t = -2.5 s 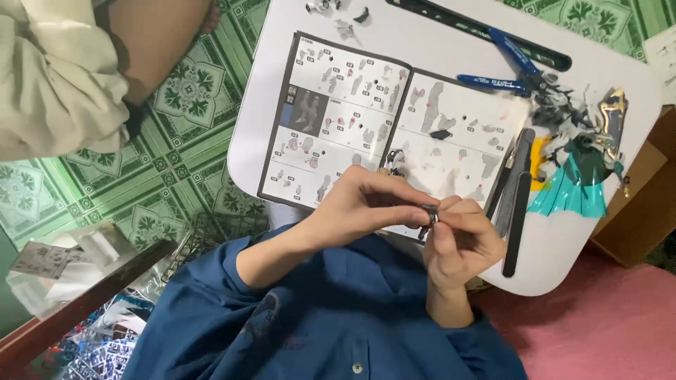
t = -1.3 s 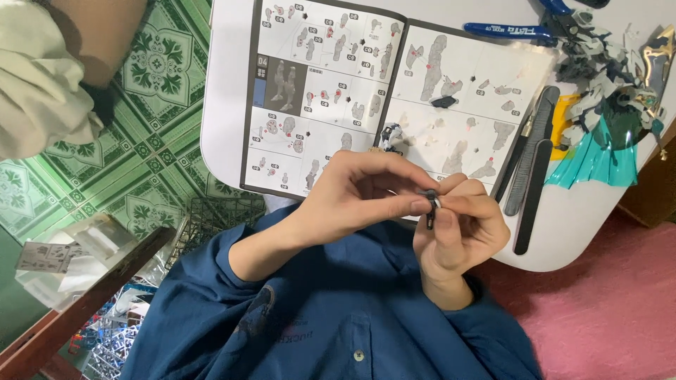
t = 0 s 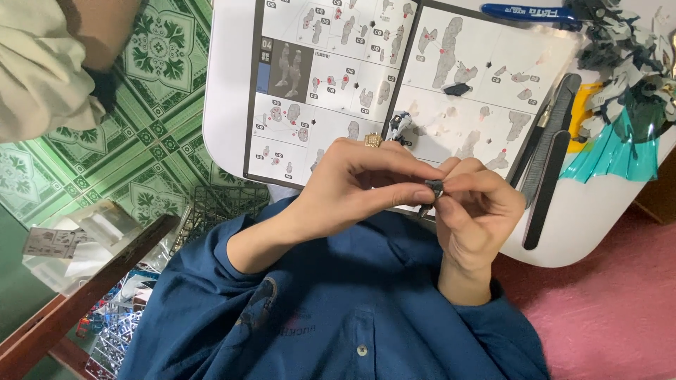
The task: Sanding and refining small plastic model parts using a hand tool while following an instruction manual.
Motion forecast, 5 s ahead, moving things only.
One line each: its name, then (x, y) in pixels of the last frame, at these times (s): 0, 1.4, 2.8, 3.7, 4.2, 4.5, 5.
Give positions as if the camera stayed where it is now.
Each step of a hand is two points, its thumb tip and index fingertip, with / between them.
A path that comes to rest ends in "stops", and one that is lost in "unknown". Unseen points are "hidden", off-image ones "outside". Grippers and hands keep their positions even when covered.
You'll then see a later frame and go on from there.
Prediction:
small dark gray model part: (433, 190) (460, 166) (454, 162) (458, 165) (388, 121) (388, 132) (403, 136)
left hand: (427, 199)/(436, 174) (446, 165)/(459, 153) (439, 180)/(447, 154) (442, 179)/(444, 156) (383, 121)/(385, 86) (382, 139)/(393, 116) (393, 157)/(403, 125)
right hand: (429, 197)/(442, 190) (462, 173)/(458, 169) (453, 173)/(464, 161) (460, 180)/(465, 168) (454, 149)/(458, 138) (422, 157)/(428, 136) (426, 148)/(423, 142)

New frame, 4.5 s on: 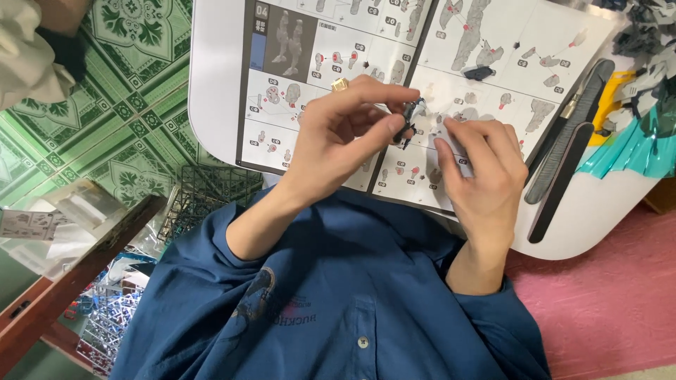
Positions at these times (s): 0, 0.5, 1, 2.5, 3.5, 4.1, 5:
small dark gray model part: (407, 118) (425, 124) (416, 126) (445, 199) (454, 181) (467, 173) (465, 178)
tiny silver model piece: hidden hidden hidden (468, 201) (474, 172) stops
left hand: (399, 126)/(414, 99) (412, 147)/(425, 111) (407, 145)/(420, 110) (437, 209)/(453, 185) (439, 193)/(458, 171) (458, 189)/(474, 161) (453, 196)/(472, 168)
right hand: (438, 143)/(447, 121) (442, 134)/(440, 127) (437, 144)/(444, 124) (457, 202)/(470, 186) (471, 181)/(491, 167) (473, 187)/(509, 177) (469, 181)/(490, 170)

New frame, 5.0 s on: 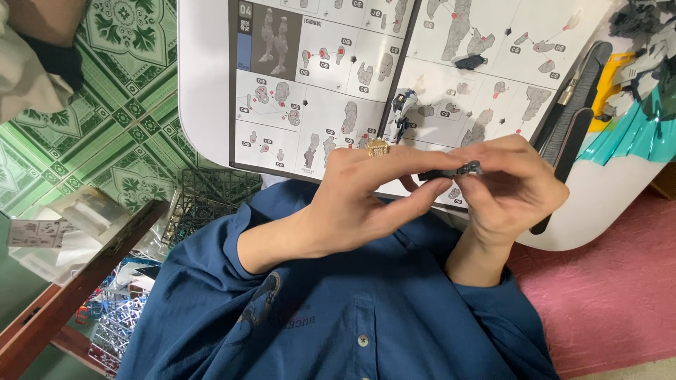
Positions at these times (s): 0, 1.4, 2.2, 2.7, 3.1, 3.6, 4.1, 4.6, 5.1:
small dark gray model part: (454, 171) (483, 177) (482, 195) (479, 197) (479, 202) (480, 207) (477, 209) (462, 200) (449, 191)
tiny silver model piece: (465, 170) (476, 184) hidden hidden hidden hidden hidden hidden (442, 194)
left hand: (441, 192)/(458, 163) (447, 204)/(461, 178) (443, 217)/(462, 195) (441, 215)/(459, 196) (443, 215)/(459, 196) (444, 219)/(460, 201) (442, 224)/(456, 210) (429, 207)/(445, 200) (428, 205)/(440, 185)
right hand: (461, 173)/(482, 161) (473, 185)/(490, 176) (475, 206)/(490, 191) (472, 211)/(492, 195) (471, 213)/(492, 201) (473, 215)/(488, 205) (472, 216)/(484, 200) (450, 209)/(467, 189) (431, 203)/(463, 190)

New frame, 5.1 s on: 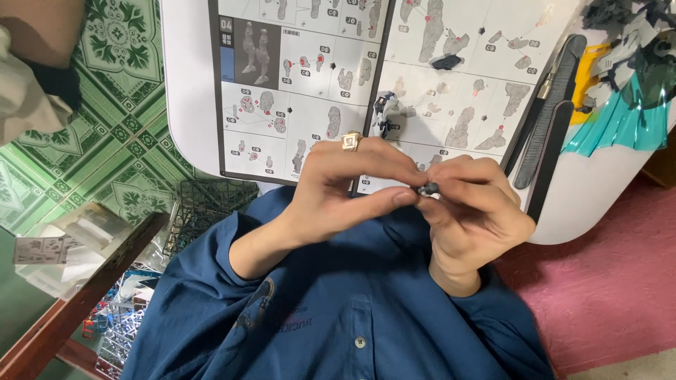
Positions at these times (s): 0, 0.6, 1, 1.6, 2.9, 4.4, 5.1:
small dark gray model part: (429, 189) (422, 170) (423, 171) (423, 176) (427, 179) (388, 164) (360, 188)
tiny silver model piece: (423, 192) (419, 170) (418, 170) (419, 176) hidden hidden hidden
left hand: (409, 203)/(418, 184) (408, 180)/(413, 168) (408, 179)/(414, 168) (409, 186)/(413, 177) (411, 190)/(417, 177) (378, 172)/(381, 156) (356, 182)/(365, 178)
right hand: (414, 202)/(443, 187) (421, 183)/(437, 171) (419, 184)/(436, 174) (419, 189)/(437, 183) (420, 202)/(446, 177) (388, 186)/(400, 167) (356, 189)/(363, 192)

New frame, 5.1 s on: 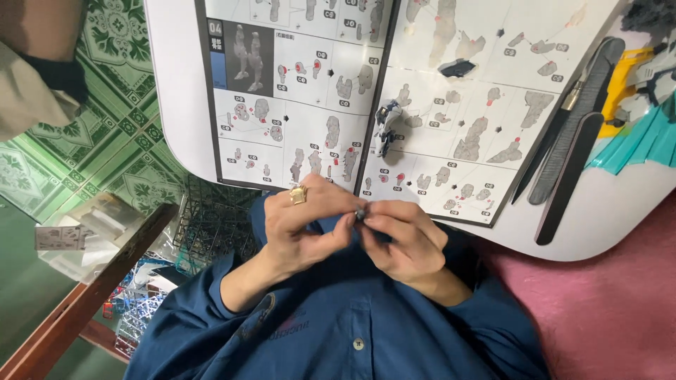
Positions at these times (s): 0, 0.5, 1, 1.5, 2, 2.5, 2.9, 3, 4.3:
small dark gray model part: (360, 214) (354, 205) (371, 204) (444, 182) (450, 177) (418, 181) (394, 189) (393, 190) (371, 203)
left hand: (355, 211)/(365, 207) (349, 204)/(354, 200) (364, 203)/(365, 199) (384, 176)/(382, 178) (384, 178)/(386, 183) (355, 180)/(370, 168) (374, 190)/(385, 170) (373, 191)/(383, 173) (360, 201)/(369, 193)
right hand: (356, 212)/(364, 215) (350, 210)/(359, 200) (366, 211)/(375, 195) (443, 189)/(458, 176) (450, 190)/(464, 177) (420, 190)/(429, 183) (394, 190)/(407, 184) (393, 190)/(407, 186) (370, 200)/(375, 202)

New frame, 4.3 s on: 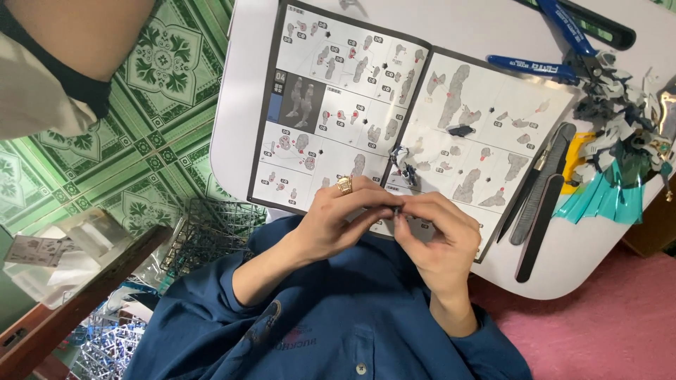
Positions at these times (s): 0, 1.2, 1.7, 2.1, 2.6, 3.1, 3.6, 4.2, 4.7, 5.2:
small dark gray model part: (398, 210) (400, 200) (394, 206) (405, 209) (418, 214) (410, 218) (417, 204) (426, 187) (418, 202) (418, 218)
left hand: (390, 208)/(399, 201) (392, 198)/(403, 189) (386, 201)/(395, 190) (401, 206)/(407, 193) (421, 211)/(425, 198) (408, 218)/(413, 206) (403, 212)/(416, 196) (419, 184)/(437, 164) (414, 198)/(426, 182) (411, 219)/(420, 200)
right hand: (396, 209)/(400, 210) (398, 203)/(402, 197) (394, 203)/(406, 204) (409, 211)/(416, 210) (417, 216)/(430, 212) (410, 223)/(426, 214) (415, 210)/(432, 205) (442, 191)/(439, 186) (426, 193)/(422, 193) (433, 212)/(441, 209)

